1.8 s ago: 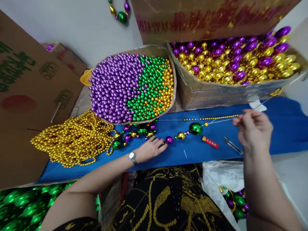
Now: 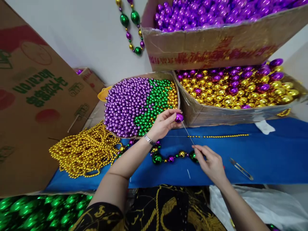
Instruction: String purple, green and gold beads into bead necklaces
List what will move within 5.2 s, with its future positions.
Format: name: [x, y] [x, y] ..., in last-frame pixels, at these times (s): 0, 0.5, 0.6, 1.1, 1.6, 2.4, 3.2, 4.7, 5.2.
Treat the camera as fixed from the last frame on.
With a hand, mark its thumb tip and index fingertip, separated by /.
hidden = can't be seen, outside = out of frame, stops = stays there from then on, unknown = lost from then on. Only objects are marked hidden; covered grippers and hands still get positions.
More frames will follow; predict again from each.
purple, green and gold bead necklace: [161, 156] [159, 156] [159, 157] [158, 156] [159, 156] [160, 158] [161, 151] [164, 150] [165, 153]
large purple bead: [179, 118] [179, 126] [178, 126] [190, 141] [183, 142] [187, 145] [198, 144] [192, 148] [197, 144]
small green bead: hidden hidden hidden hidden [163, 119] [169, 125] [194, 139] hidden hidden
long beading needle: [188, 133] [188, 138] [187, 138] [185, 131] [178, 134] [180, 136] hidden [255, 158] [257, 159]
left hand: [177, 115]/[180, 112] [180, 129]/[179, 115] [180, 130]/[177, 117] [153, 114]/[155, 114] [162, 117]/[164, 116] [168, 122]/[172, 121] [198, 140]/[196, 137] [198, 141]/[195, 142] [201, 136]/[198, 138]
right hand: [196, 150]/[192, 148] [193, 151]/[190, 148] [192, 151]/[189, 148] [193, 150]/[191, 148] [188, 150]/[186, 148] [192, 152]/[189, 149] [198, 148]/[196, 149] [263, 148]/[266, 151] [249, 134]/[247, 133]

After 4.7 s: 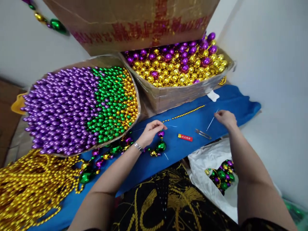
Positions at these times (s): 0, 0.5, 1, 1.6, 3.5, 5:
purple, green and gold bead necklace: [137, 146] [139, 149] [131, 158] [124, 164] [134, 170] [131, 167]
left hand: [165, 126]/[164, 127] [164, 120]/[163, 123] [159, 120]/[158, 122] [165, 123]/[164, 125] [161, 131]/[157, 134] [152, 138]/[159, 136]
right hand: [215, 113]/[217, 114] [205, 105]/[204, 105] [222, 83]/[218, 80] [157, 111]/[148, 106] [114, 134]/[113, 129] [156, 129]/[155, 128]

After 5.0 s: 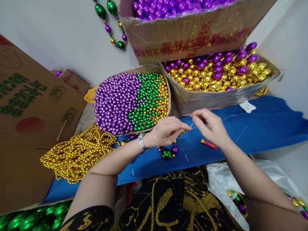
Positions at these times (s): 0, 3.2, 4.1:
purple, green and gold bead necklace: [164, 150] [153, 149] [177, 149]
right hand: [188, 125]/[185, 125] [165, 13]/[183, 41] [187, 127]/[186, 112]

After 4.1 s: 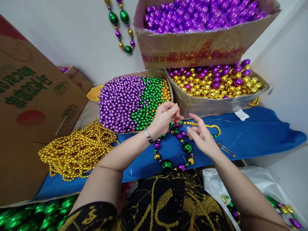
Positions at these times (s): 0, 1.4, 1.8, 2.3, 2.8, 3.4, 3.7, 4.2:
purple, green and gold bead necklace: [179, 146] [183, 147] [178, 149] [182, 149] [176, 151] [170, 150] [171, 148] [173, 148]
left hand: [180, 104]/[177, 110] [190, 117]/[183, 122] [189, 113]/[184, 119] [186, 125]/[180, 129] [176, 131]/[174, 134] [164, 128]/[164, 126] [163, 128]/[164, 129] [165, 132]/[170, 127]
right hand: [188, 127]/[188, 114] [189, 120]/[189, 124] [187, 143]/[185, 143] [187, 124]/[186, 121] [181, 132]/[177, 131] [173, 126]/[173, 129] [168, 126]/[169, 128] [168, 132]/[171, 135]

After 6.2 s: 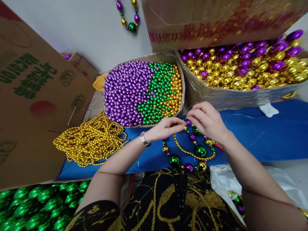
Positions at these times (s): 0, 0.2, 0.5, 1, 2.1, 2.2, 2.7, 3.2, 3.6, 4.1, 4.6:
purple, green and gold bead necklace: [189, 148] [189, 147] [186, 148] [186, 148] [185, 149] [185, 149] [185, 146] [186, 149] [192, 146] [196, 144] [198, 143]
metal thread snips: [244, 150] [244, 150] [244, 150] [244, 150] [244, 150] [244, 150] [244, 150] [244, 150] [244, 150] [240, 146] [237, 143]
left hand: [186, 127]/[189, 127] [180, 121]/[182, 125] [178, 121]/[180, 124] [181, 123]/[180, 127] [173, 120]/[176, 123] [172, 120]/[175, 122] [165, 121]/[162, 127] [183, 125]/[183, 129] [190, 138]/[192, 119] [190, 136]/[197, 130] [195, 136]/[200, 124]
right hand: [188, 117]/[186, 117] [187, 111]/[181, 108] [180, 126]/[178, 125] [174, 126]/[172, 126] [175, 127]/[174, 128] [178, 128]/[179, 130] [201, 119]/[202, 124] [181, 135]/[184, 132] [195, 121]/[193, 128] [221, 133]/[220, 131] [241, 146]/[237, 143]

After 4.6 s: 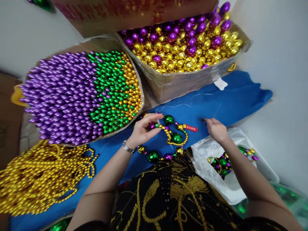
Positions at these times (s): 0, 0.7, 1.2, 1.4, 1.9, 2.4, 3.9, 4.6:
purple, green and gold bead necklace: [165, 137] [160, 140] [163, 137] [163, 137] [158, 141] [157, 141] hidden [244, 169]
metal thread snips: [204, 121] [169, 123] [202, 119] [207, 123] stops
red lighter: [191, 128] [191, 128] [191, 128] [189, 128] [169, 124] [170, 123] [198, 124] [198, 124]
left hand: [161, 130]/[163, 117] [165, 133]/[169, 117] [159, 131]/[162, 115] [157, 131]/[158, 113] [161, 132]/[163, 113] [160, 132]/[162, 112] unknown
right hand: [207, 123]/[204, 121] [169, 127]/[166, 129] [199, 122]/[199, 118] [189, 130]/[188, 124] [168, 126]/[169, 127] [163, 123]/[168, 124] unknown

